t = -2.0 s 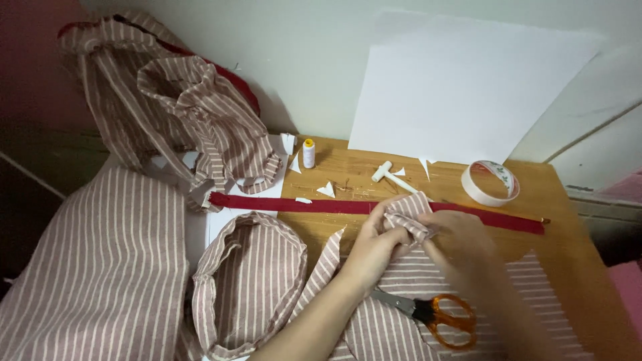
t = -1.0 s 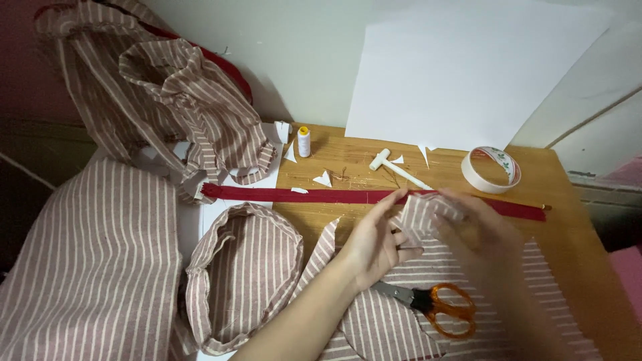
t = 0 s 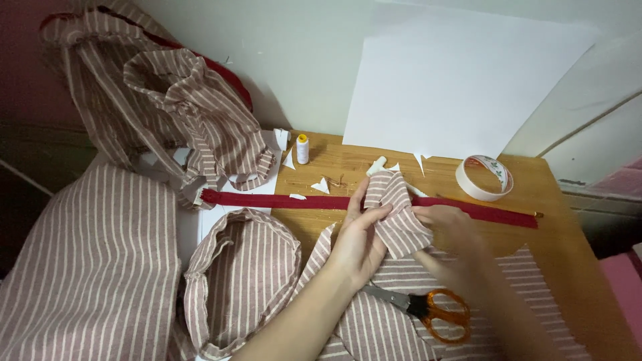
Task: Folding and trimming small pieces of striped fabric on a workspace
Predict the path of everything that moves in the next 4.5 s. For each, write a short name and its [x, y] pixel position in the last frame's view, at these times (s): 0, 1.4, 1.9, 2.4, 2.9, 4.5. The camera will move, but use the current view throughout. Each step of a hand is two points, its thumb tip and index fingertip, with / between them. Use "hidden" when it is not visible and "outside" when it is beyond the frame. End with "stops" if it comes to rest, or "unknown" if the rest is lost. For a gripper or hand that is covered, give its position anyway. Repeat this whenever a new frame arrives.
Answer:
pink striped fabric strip: [396, 214] [445, 214] [435, 250] [416, 236] [420, 230] [456, 256]
left hand: [388, 211]/[369, 178] [374, 191]/[409, 197] [419, 219]/[433, 227] [417, 236]/[406, 194] [427, 245]/[406, 181] outside
right hand: [413, 256]/[414, 214] [480, 214]/[476, 216] [457, 227]/[462, 237] [458, 203]/[450, 185] [431, 221]/[421, 215] [444, 202]/[439, 205]

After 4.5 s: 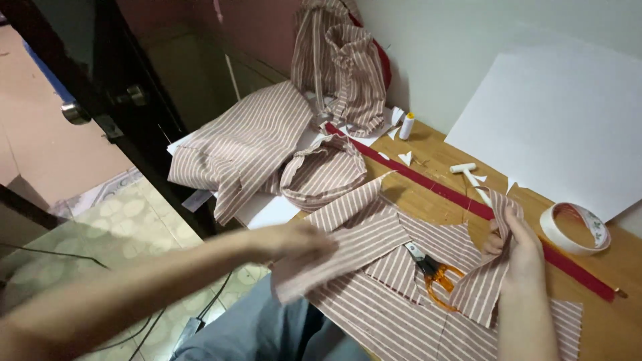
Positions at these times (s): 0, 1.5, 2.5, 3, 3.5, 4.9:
pink striped fabric strip: [492, 261] [395, 245] [393, 245] [396, 241] [394, 247] [397, 263]
flat pink striped fabric piece: [341, 256] [324, 273] [343, 278] stops
left hand: [337, 245]/[329, 264] [365, 234]/[370, 245] [369, 259]/[378, 246] [370, 239]/[377, 223] [372, 241]/[377, 218] [378, 253]/[381, 254]
right hand: [505, 206]/[499, 210] [387, 242]/[387, 228] [395, 233]/[407, 219] [399, 233]/[399, 214] [396, 236]/[398, 208] [471, 206]/[467, 209]

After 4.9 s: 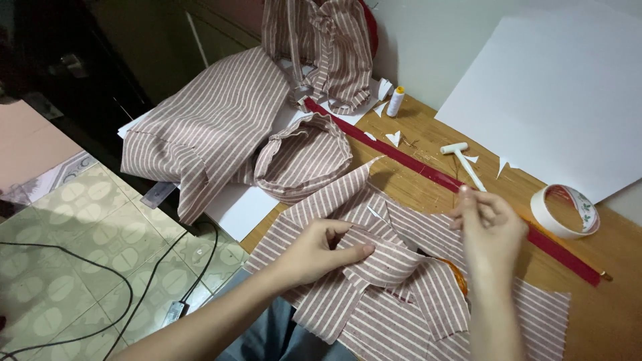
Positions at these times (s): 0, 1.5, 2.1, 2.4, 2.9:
pink striped fabric strip: [391, 261] [397, 247] [394, 250] [422, 244] [390, 242]
left hand: [370, 251]/[373, 252] [365, 251]/[371, 207] [355, 217]/[365, 226] [350, 214]/[364, 212] [351, 218]/[367, 217]
right hand: [468, 194]/[463, 197] [392, 234]/[393, 241] [392, 245]/[391, 242] [420, 228]/[417, 227] [389, 230]/[389, 220]

